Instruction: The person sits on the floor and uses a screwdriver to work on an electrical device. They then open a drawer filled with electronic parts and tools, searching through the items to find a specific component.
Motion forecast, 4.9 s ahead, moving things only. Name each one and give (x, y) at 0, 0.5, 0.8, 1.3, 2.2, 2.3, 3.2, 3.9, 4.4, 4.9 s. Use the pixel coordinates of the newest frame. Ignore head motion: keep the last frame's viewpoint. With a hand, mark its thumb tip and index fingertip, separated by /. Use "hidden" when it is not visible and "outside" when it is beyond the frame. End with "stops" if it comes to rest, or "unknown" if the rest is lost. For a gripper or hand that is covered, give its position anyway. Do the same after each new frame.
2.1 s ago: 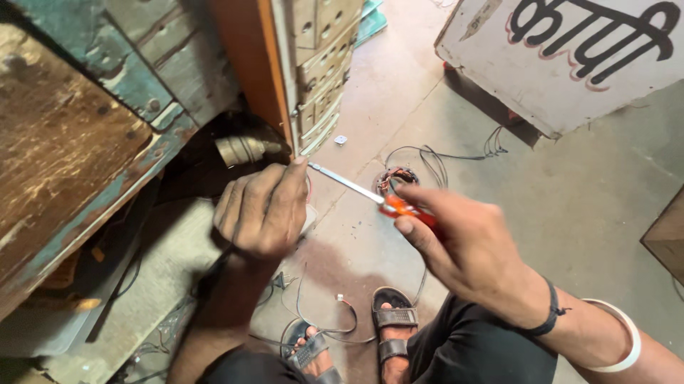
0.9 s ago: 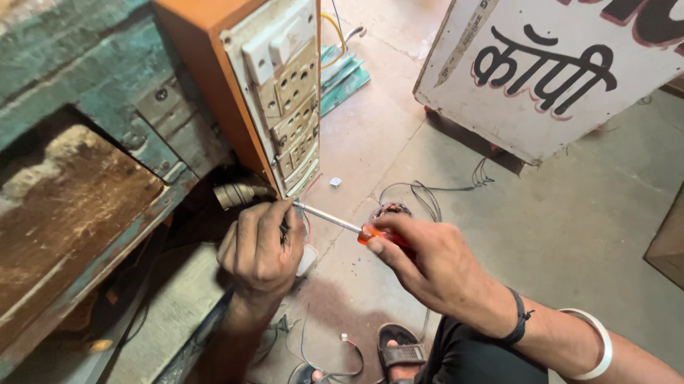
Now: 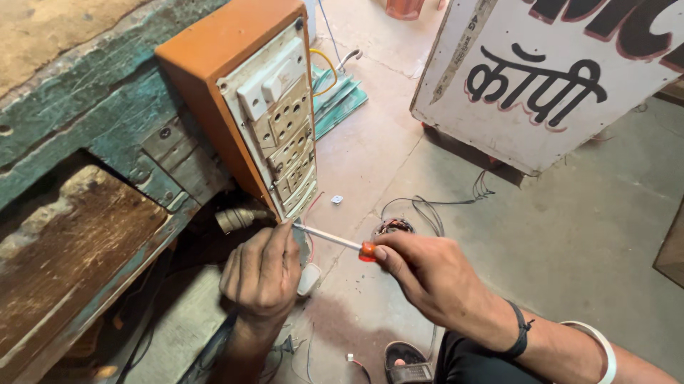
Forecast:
red-handled screwdriver: (368, 252) (373, 251) (381, 248) (394, 241) (397, 279) (396, 279) (406, 256) (465, 203) (415, 187) (418, 175)
left hand: (285, 224)/(282, 217) (279, 225)/(281, 220) (278, 223)/(282, 217) (289, 252)/(285, 248) (283, 291)/(252, 236) (280, 292)/(249, 241) (296, 250)/(304, 232) (297, 150)/(330, 147) (266, 136)/(302, 143) (269, 137)/(305, 142)
right hand: (374, 256)/(370, 248) (382, 269)/(390, 242) (389, 265)/(400, 238) (398, 261)/(414, 233) (409, 290)/(412, 256) (411, 290)/(410, 255) (421, 262)/(413, 246) (478, 248)/(498, 223) (437, 231)/(440, 201) (444, 236)/(442, 200)

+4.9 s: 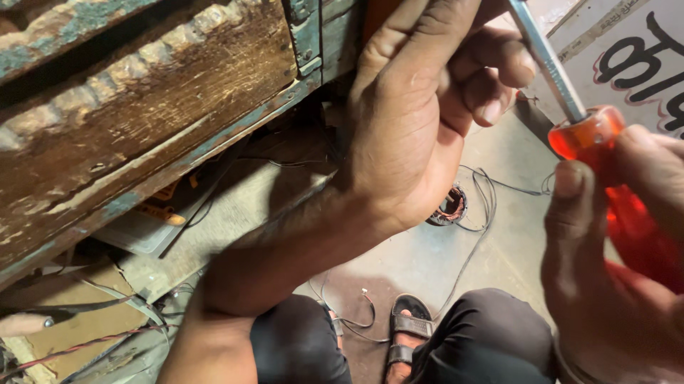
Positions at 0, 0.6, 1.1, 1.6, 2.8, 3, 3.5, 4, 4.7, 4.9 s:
red-handled screwdriver: (584, 128) (641, 122) outside (645, 119) (649, 103) (655, 99) (630, 104) (631, 103) (591, 59) (572, 3)
left hand: (440, 23)/(482, 41) (554, 67)/(600, 90) (524, 54)/(579, 69) (498, 95)/(547, 112) (495, 124)/(528, 160) (494, 117)/(531, 154) (480, 109)/(515, 148) (459, 96)/(502, 139) (405, 109)/outside (440, 50)/outside
right hand: (580, 206)/(602, 166) (630, 191)/(640, 176) (673, 161)/(662, 105) (644, 189)/(663, 127) (680, 197)/(680, 136) (680, 175)/(676, 130) (641, 183)/(640, 171) (630, 168)/(642, 134) (541, 57)/(570, 44) outside

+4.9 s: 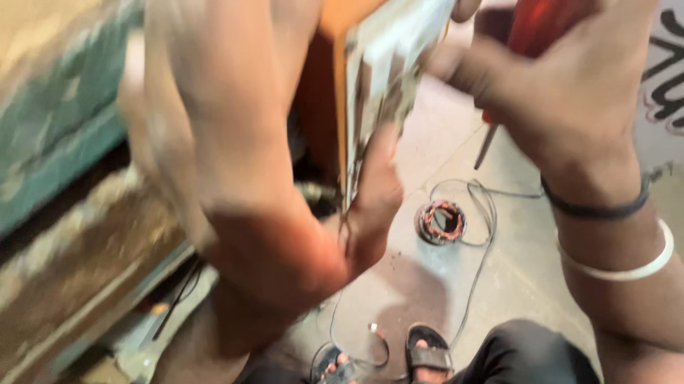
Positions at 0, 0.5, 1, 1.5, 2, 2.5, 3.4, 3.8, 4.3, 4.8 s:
red-handled screwdriver: (518, 59) (476, 33) (474, 10) (449, 10) (443, 78) (441, 86) (448, 87) (458, 90) (448, 86) (452, 84)
wooden drawer of parts: (85, 261) (85, 261) (85, 261) (85, 261) (85, 261) outside outside outside outside outside
left hand: (383, 134)/(275, 42) (383, 151)/(343, 107) (355, 140)/(340, 71) (360, 100)/(325, 43) (331, 157)/(308, 104) (59, 364)/outside outside outside outside outside
right hand: (437, 57)/(476, 9) (397, 118)/outside (414, 87)/outside (389, 4)/outside outside outside/(416, 3) outside/(432, 54) outside/(451, 52) outside/(439, 59) outside/(445, 51)

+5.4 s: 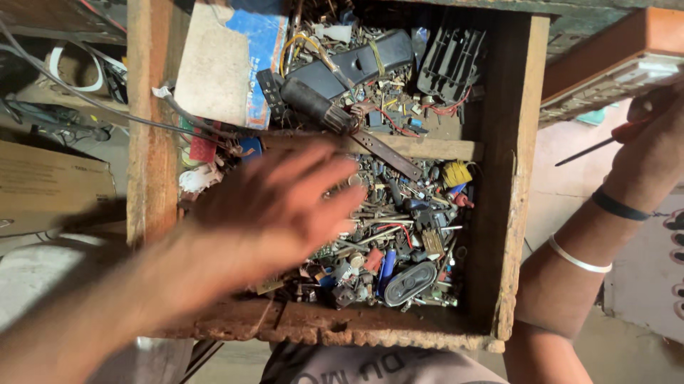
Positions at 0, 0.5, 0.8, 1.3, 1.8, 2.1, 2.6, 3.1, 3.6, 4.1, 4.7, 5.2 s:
red-handled screwdriver: (622, 134) (622, 139) (625, 147) (568, 225) (564, 230) (560, 230) (576, 242) (592, 246) (593, 247) (600, 250) (624, 242) (629, 239)
worn blue and white booklet: (230, 64) (230, 64) (230, 64) (230, 64) (230, 64) (230, 64) (230, 64) (230, 64) (230, 64) (156, 60) (168, 45) (171, 40)
soldering iron: (342, 123) hidden hidden hidden hidden hidden (304, 127) (304, 134) (340, 245) stops
left hand: (353, 225)/(365, 186) (358, 96)/(351, 88) (337, 38)/(338, 24) (322, 30)/(314, 32) (329, 58)/(345, 34) (365, 153)/(365, 133) (341, 100)/(342, 54) (347, 164)/(349, 59) (328, 198)/(334, 162) (240, 119)/(257, 67) (263, 94)/(252, 95) (260, 84)/(269, 58)
right hand: outside/(647, 112) outside/(646, 100) (677, 96)/(644, 102) (522, 232)/(548, 195) (501, 217)/(541, 198) (499, 210)/(536, 193) (522, 226)/(552, 219) (538, 231)/(564, 221) (542, 232)/(568, 225) (548, 236)/(569, 235) (585, 232)/(600, 226) (589, 226)/(595, 219)

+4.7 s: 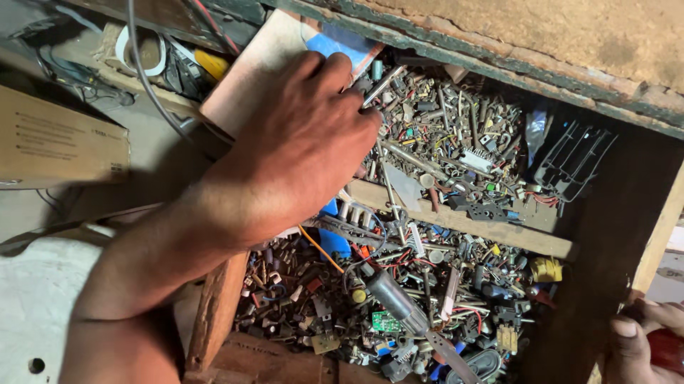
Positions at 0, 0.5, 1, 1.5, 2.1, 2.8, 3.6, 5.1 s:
red-handled screwdriver: (665, 348) (672, 348) (671, 348) (634, 337) hidden hidden hidden hidden
wooden drawer of parts: (433, 224) (433, 224) (433, 224) (433, 224) (405, 226) (389, 230) (374, 223) (408, 228)
worn blue and white booklet: (278, 69) (282, 65) (277, 61) (290, 103) (290, 103) (290, 103) (290, 103) (345, 175)
left hand: (357, 135)/(342, 131) (356, 124)/(370, 96) (341, 109)/(396, 48) (320, 216)/(330, 158) (177, 213)/(202, 188) (175, 253)/(205, 226) (203, 258)/(135, 145) (375, 190)/(348, 36)
right hand: (625, 327)/(640, 322) (633, 323)/(638, 315) (623, 323)/(640, 323) (593, 304)/(619, 301) (627, 339)/(578, 273) (578, 370)/(532, 313) (563, 369)/(523, 308) (605, 359)/(585, 309)

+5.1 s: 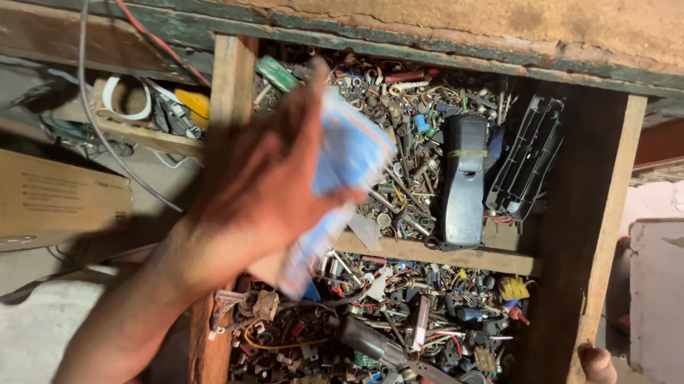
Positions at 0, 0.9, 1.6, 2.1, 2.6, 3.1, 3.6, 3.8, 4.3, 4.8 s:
red-handled screwdriver: hidden hidden (365, 353) (377, 364) outside outside outside outside outside outside
worn blue and white booklet: (326, 187) (382, 274) (369, 290) (390, 291) (407, 327) (403, 333) (403, 327) (399, 327) (400, 327) (391, 335)
blue plastic strip: (298, 235) (298, 235) (298, 235) (295, 234) (332, 266) stops
long green circuit board: (278, 75) (278, 75) (278, 75) (278, 75) (278, 75) (278, 75) (329, 127) (345, 143) (347, 235) hidden
round yellow-rimmed LED disc: hidden hidden hidden hidden (301, 172) (301, 172) (291, 110) (287, 84) stops
left hand: (359, 198)/(313, 70) outside/(432, 289) (387, 326)/(385, 307) (347, 351)/(354, 330) outside/(369, 361) outside/(362, 360) (356, 373)/(366, 354) (361, 367)/(371, 356) (361, 361)/(366, 352) (358, 368)/(366, 352)
right hand: (611, 331)/(585, 286) outside/(570, 320) (379, 238)/(361, 165) (300, 226)/(262, 194) (440, 265)/(428, 233) (469, 285)/(439, 244) (328, 195)/(256, 159) (388, 127)/(327, 82) (415, 245)/(390, 209) (405, 297)/(375, 259)

